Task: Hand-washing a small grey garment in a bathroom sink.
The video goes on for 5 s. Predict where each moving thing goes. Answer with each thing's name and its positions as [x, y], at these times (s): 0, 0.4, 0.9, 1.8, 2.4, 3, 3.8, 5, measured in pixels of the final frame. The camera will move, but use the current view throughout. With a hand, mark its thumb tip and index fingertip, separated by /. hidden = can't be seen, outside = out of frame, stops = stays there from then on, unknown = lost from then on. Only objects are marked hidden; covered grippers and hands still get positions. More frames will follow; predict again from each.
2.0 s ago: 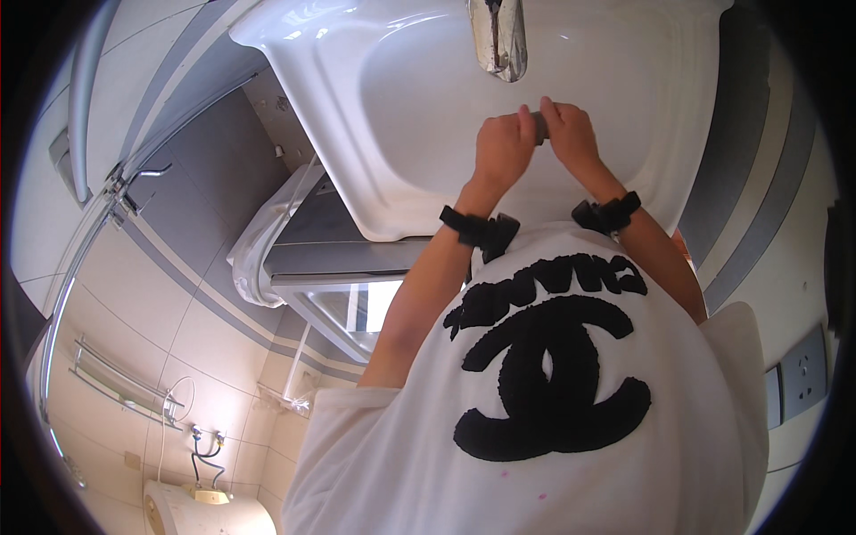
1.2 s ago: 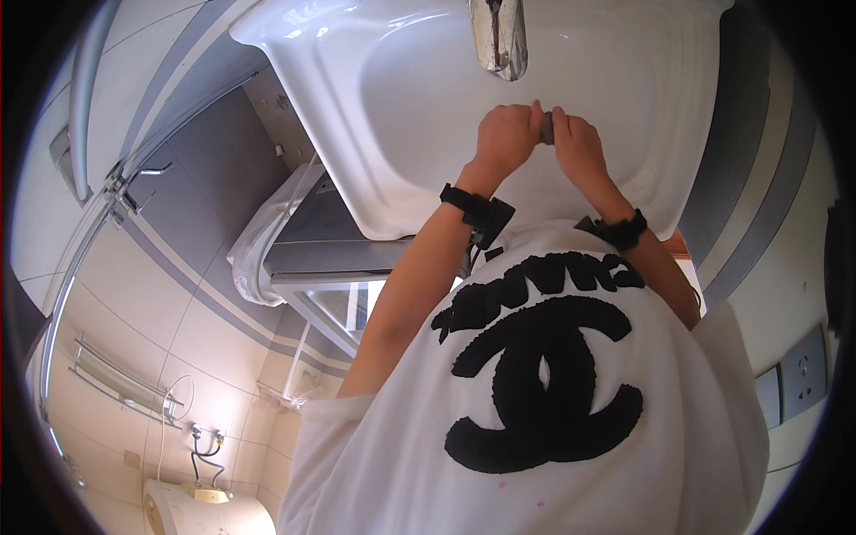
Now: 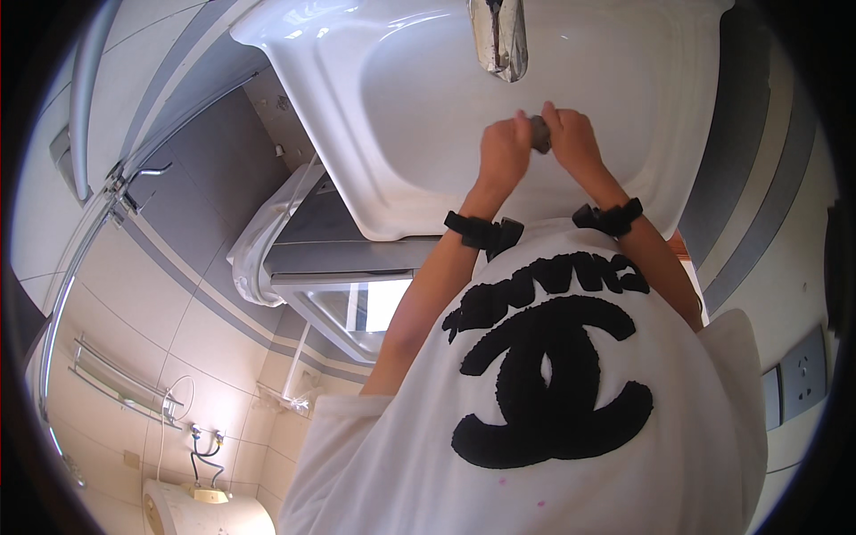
small grey garment: [539, 134] [559, 130] [542, 124] [535, 127] [513, 131] [490, 114] [518, 123] [536, 130]
left hand: [529, 113]/[525, 139] [545, 107]/[534, 132] [534, 99]/[528, 127] [517, 103]/[514, 133] [507, 98]/[506, 129] [470, 95]/[480, 100] [509, 106]/[500, 129] [527, 101]/[515, 128]
right hand: [539, 107]/[544, 136] [555, 101]/[551, 129] [550, 99]/[553, 133] [529, 95]/[533, 124] [520, 106]/[529, 134] [511, 122]/[507, 119] [526, 94]/[526, 100] [543, 105]/[537, 132]

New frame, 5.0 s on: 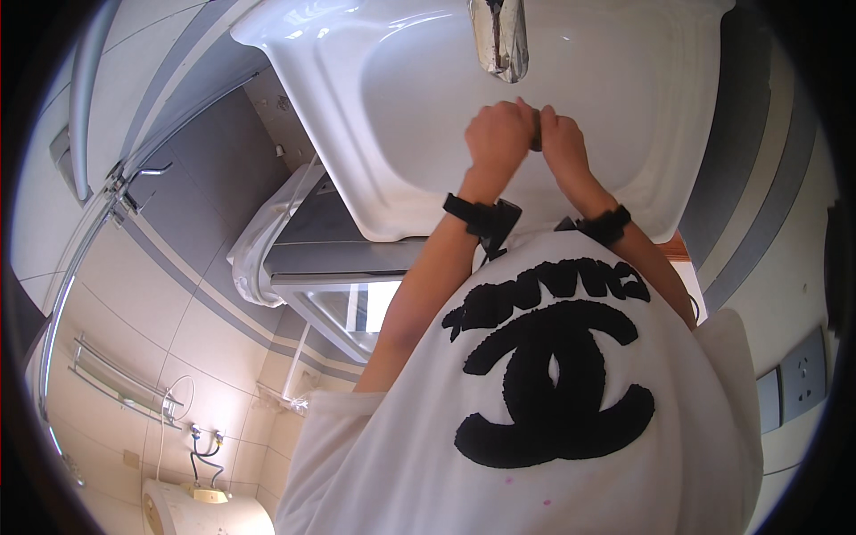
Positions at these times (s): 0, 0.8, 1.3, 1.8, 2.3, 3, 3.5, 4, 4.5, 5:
small grey garment: [536, 130] [507, 119] [544, 104] [528, 129] [516, 104] [503, 101] [504, 99] [504, 88] [479, 69] [474, 68]
left hand: [527, 101]/[516, 128] [487, 89]/[493, 122] [537, 98]/[525, 128] [516, 97]/[508, 125] [488, 74]/[512, 106] [476, 69]/[497, 89] [461, 74]/[486, 72] [495, 63]/[496, 48] [461, 60]/[464, 49] [463, 70]/[454, 57]
right hand: [543, 105]/[537, 132] [514, 95]/[515, 127] [546, 92]/[539, 123] [541, 103]/[543, 129] [506, 79]/[525, 105] [483, 71]/[517, 103] [498, 52]/[505, 89] [531, 45]/[512, 49] [506, 85]/[513, 70] [528, 54]/[529, 51]

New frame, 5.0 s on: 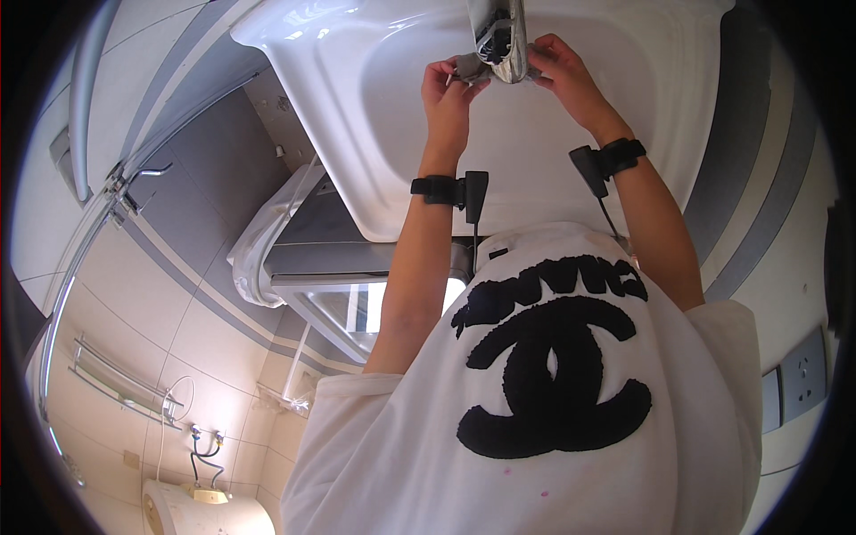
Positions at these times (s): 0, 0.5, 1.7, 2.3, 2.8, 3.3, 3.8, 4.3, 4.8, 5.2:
small grey garment: [475, 68] [497, 97] [479, 72] [500, 87] [485, 81] [522, 91] [496, 81] [499, 83] [498, 86] [504, 96]
left hand: [463, 70]/[455, 57] [471, 61]/[503, 62] [503, 75]/[493, 66] [475, 54]/[496, 48] [472, 55]/[499, 58] [511, 65]/[507, 78] [478, 48]/[503, 43] [476, 53]/[503, 40] [470, 58]/[502, 49] [480, 69]/[512, 68]
right hand: [528, 54]/[530, 51] [488, 81]/[482, 58] [517, 61]/[515, 49] [511, 60]/[507, 55] [495, 78]/[496, 61] [514, 56]/[518, 66] [552, 36]/[514, 54] [528, 52]/[494, 29] [501, 52]/[484, 31] [528, 56]/[505, 48]

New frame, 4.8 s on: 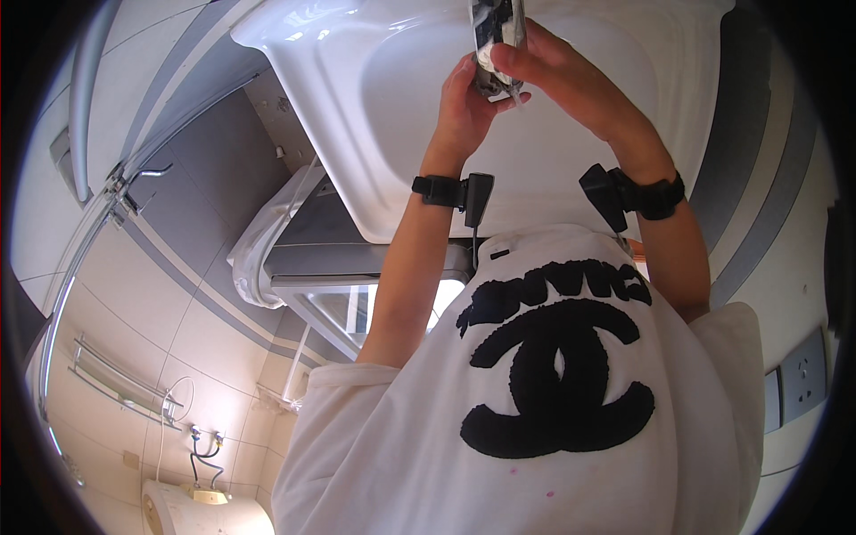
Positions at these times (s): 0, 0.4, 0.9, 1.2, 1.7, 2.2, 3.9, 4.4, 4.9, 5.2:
small grey garment: [495, 88] [501, 98] [524, 119] [530, 122] [534, 126] [528, 121] [516, 99] [518, 105] [514, 111] [523, 114]
left hand: [467, 60]/[499, 51] [478, 71]/[509, 70] [499, 110]/[505, 115] [493, 109]/[497, 108] [522, 144]/[509, 129] [496, 133]/[494, 135] [453, 121]/[462, 130] [433, 118]/[429, 116] [448, 125]/[435, 110] [481, 136]/[471, 119]
right hand: [497, 54]/[481, 33] [524, 58]/[502, 50] [527, 131]/[529, 110] [533, 126]/[549, 134] [536, 129]/[534, 112] [556, 121]/[554, 112] [593, 75]/[584, 77] [591, 81]/[589, 84] [555, 151]/[556, 137] [490, 110]/[497, 99]

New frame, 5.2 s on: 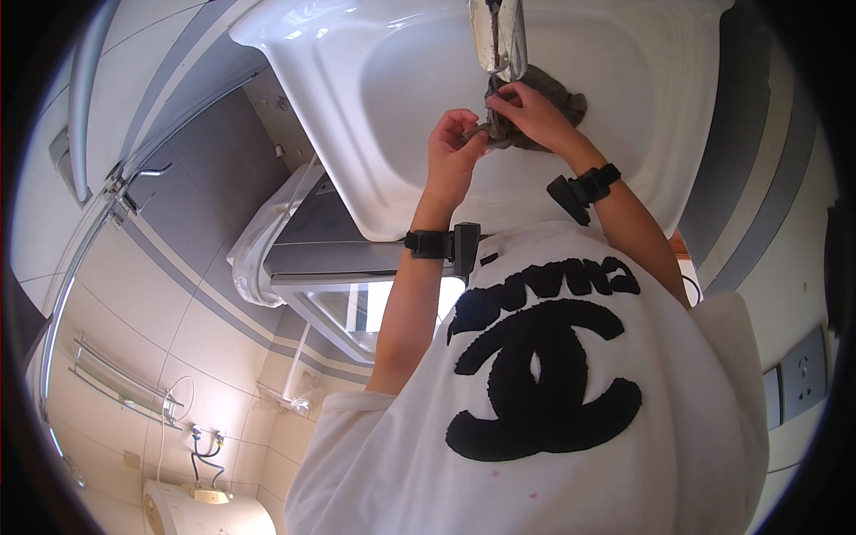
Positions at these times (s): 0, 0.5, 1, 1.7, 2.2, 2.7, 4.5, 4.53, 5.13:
small grey garment: [524, 112] [505, 110] [507, 87] [518, 89] [516, 92] [501, 85] [510, 94] stops
left hand: [482, 134]/[473, 117] [409, 128]/[406, 119] [346, 133]/[345, 130] [334, 146]/[350, 146] [429, 129]/[430, 118] [475, 143]/[476, 136] [500, 109]/[486, 107] [504, 108]/[486, 104] [485, 98]/[477, 93]
right hand: [491, 108]/[499, 97] [581, 107]/[583, 111] [666, 92]/[655, 88] [695, 105]/[693, 88] [612, 126]/[610, 94] [561, 124]/[551, 106] [525, 179]/[522, 176] [525, 181]/[522, 178] [517, 95]/[518, 87]

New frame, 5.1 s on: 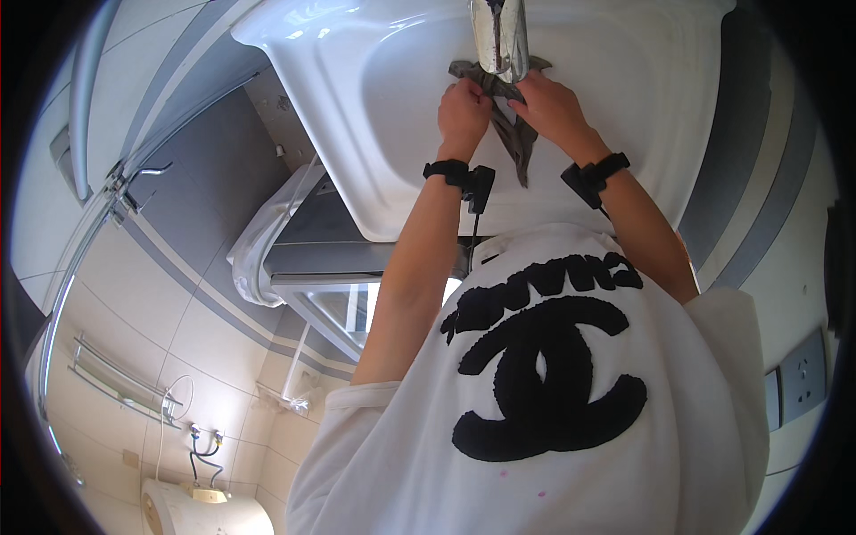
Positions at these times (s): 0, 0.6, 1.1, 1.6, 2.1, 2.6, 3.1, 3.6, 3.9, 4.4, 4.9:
small grey garment: [504, 96] [502, 89] [510, 94] [491, 88] [455, 98] [464, 99] [500, 108] [511, 77] [512, 76] [514, 89] [497, 92]
left hand: [484, 99]/[476, 94] [407, 109]/[403, 109] [451, 120]/[442, 128] [387, 100]/[378, 98] [319, 138]/[317, 132] [278, 184]/[275, 176] [312, 158]/[323, 160] [309, 149]/[324, 154] [350, 128]/[355, 135] [462, 122]/[461, 118] [475, 121]/[469, 117]
right hand: [516, 95]/[517, 88] [578, 96]/[584, 96] [590, 106]/[606, 107] [586, 109]/[588, 94] [581, 114]/[585, 103] [644, 114]/[649, 107] [674, 107]/[681, 109] [679, 135]/[685, 133] [666, 143]/[663, 112] [529, 157]/[523, 114] [502, 139]/[506, 87]

